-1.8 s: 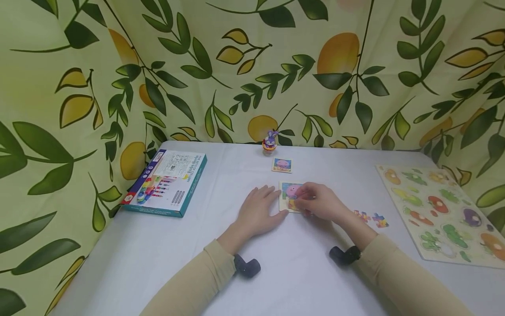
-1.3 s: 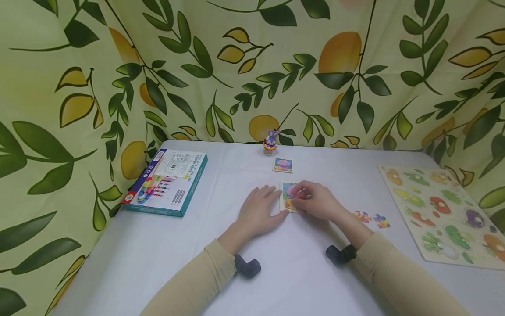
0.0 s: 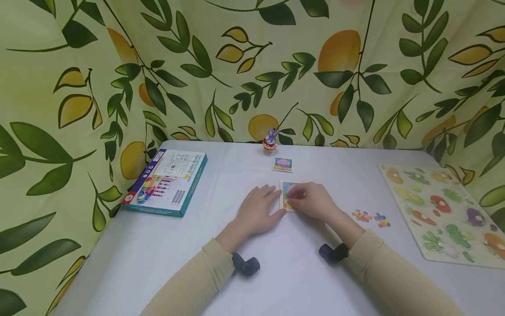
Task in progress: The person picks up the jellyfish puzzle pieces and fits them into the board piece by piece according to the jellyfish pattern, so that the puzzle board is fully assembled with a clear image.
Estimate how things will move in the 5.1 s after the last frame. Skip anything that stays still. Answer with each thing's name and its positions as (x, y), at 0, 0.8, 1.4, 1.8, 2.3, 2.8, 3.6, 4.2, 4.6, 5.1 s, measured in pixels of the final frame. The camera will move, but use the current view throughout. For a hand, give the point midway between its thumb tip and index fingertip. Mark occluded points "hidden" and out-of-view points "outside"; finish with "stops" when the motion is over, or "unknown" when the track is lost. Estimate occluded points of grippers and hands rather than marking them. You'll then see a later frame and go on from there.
right hand: (291, 200) (291, 203) (292, 204) (293, 206) (294, 201) (313, 199) (339, 200) (345, 203) (348, 202) (356, 204)

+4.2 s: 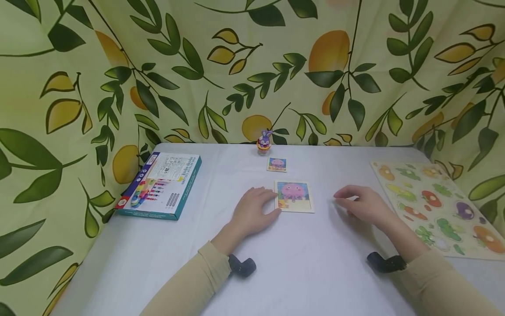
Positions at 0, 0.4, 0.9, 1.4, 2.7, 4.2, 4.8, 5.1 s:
pink-orange edge puzzle piece: (354, 212) (354, 212) (354, 212) (354, 212) (355, 211) (339, 208) (335, 208) (325, 208)
right hand: (339, 201) (341, 200) (349, 202) (352, 202) (357, 213) (345, 212) (340, 211) (331, 210)

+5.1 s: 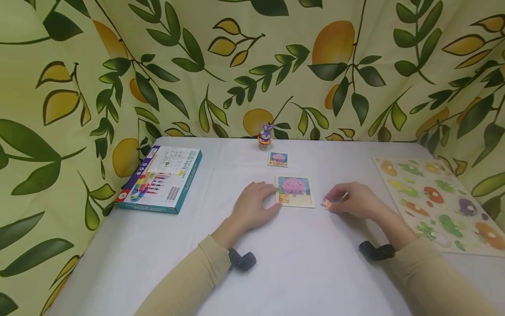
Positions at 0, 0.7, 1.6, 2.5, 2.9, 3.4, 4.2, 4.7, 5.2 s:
pink-orange edge puzzle piece: (327, 204) (321, 203) (317, 201) (311, 201) (307, 201) (303, 201) (295, 199) stops
right hand: (332, 206) (327, 206) (322, 201) (317, 200) (312, 200) (309, 200) (301, 197) (299, 196) (297, 197)

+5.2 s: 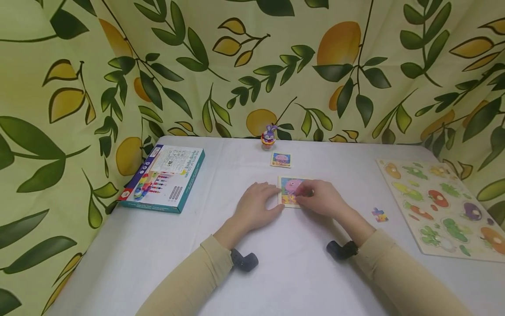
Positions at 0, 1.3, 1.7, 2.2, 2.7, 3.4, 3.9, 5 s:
right hand: (300, 198) (299, 206) (301, 206) (311, 205) (321, 207) (340, 209) (351, 209) (370, 211)

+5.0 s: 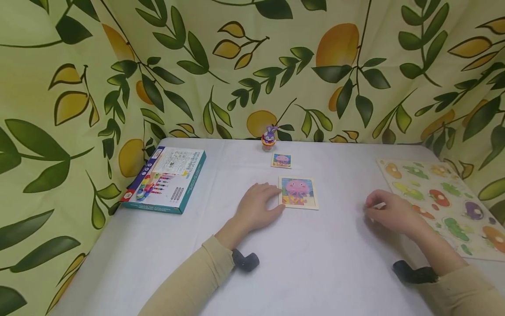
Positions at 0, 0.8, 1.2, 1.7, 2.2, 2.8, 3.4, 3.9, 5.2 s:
blue-yellow corner puzzle piece: hidden (380, 211) (381, 214) (370, 211) (359, 208) (345, 205) (336, 204) (329, 203) (318, 200)
right hand: (370, 210) (379, 216) (382, 218) (372, 216) (359, 213) (344, 209) (334, 207) (328, 207) (320, 202)

